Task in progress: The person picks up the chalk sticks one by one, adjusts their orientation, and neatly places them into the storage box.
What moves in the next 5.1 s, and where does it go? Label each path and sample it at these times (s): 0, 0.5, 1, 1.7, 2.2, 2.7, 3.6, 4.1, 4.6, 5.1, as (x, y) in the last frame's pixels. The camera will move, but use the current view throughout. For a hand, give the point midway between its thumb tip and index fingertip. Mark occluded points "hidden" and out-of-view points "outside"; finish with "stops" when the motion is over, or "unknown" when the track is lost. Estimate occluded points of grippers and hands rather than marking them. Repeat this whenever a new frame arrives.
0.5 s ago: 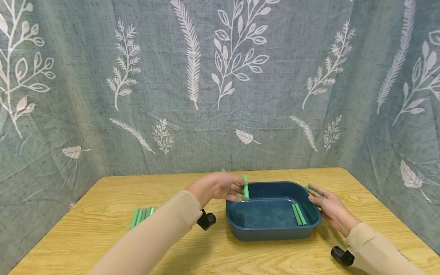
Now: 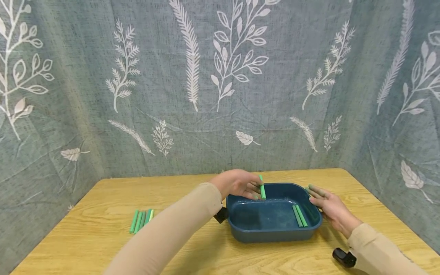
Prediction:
green chalk stick: (263, 188) (282, 191) (283, 203) (294, 217) stops
left hand: (254, 184) (271, 187) (274, 198) (281, 209) (266, 190) (242, 189) (195, 194) (174, 198) (159, 201) (144, 202)

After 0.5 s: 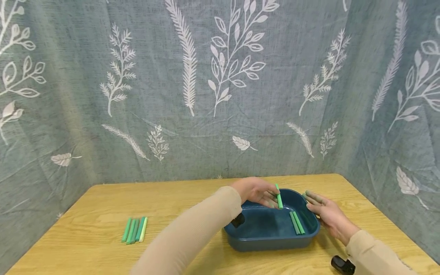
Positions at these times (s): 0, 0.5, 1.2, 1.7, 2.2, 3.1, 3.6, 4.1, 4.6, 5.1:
green chalk stick: (279, 196) (280, 209) (291, 223) stops
left hand: (269, 193) (271, 204) (278, 215) (263, 196) (239, 195) (190, 201) (169, 204) (154, 207) (138, 209) (126, 211)

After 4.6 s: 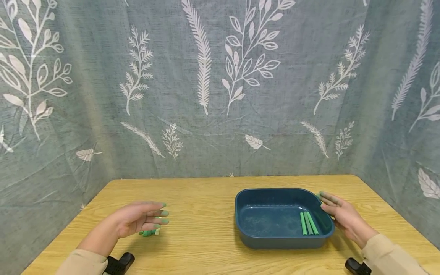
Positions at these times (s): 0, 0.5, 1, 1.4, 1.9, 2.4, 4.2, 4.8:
green chalk stick: (141, 232) (141, 232) (141, 232) (141, 232) (141, 232) (140, 223) hidden (156, 210)
left hand: (154, 204) (143, 205) (136, 208) (134, 209) (138, 215) (140, 217) unknown

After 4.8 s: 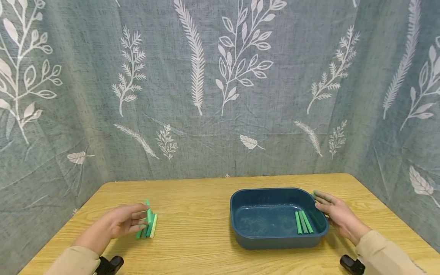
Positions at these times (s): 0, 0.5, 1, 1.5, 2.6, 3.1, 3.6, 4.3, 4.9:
green chalk stick: (148, 212) (168, 214) (189, 215) (204, 215) (250, 197) (276, 193) (288, 203) (292, 216) (295, 221)
left hand: (140, 205) (160, 207) (184, 209) (197, 208) (242, 190) (267, 186) (280, 196) (283, 208) (285, 213)

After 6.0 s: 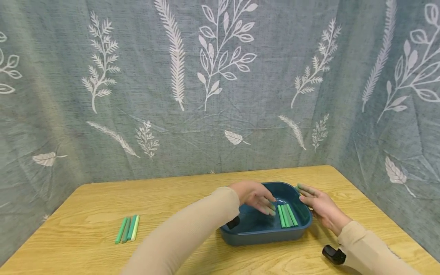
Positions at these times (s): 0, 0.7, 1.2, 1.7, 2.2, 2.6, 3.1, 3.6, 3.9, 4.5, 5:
left hand: (264, 198) (236, 190) (221, 195) (210, 195) (198, 194) (186, 193) (173, 194) (149, 198) (136, 200) (118, 204) (110, 208)

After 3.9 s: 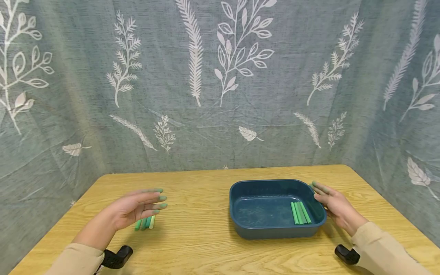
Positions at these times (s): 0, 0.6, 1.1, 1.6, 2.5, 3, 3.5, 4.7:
green chalk stick: (138, 225) (138, 225) (138, 225) (138, 225) (140, 221) (136, 220) (137, 216) (162, 205)
left hand: (154, 191) (138, 194) (130, 197) (129, 206) (137, 212) (134, 213) (131, 210) (152, 201)

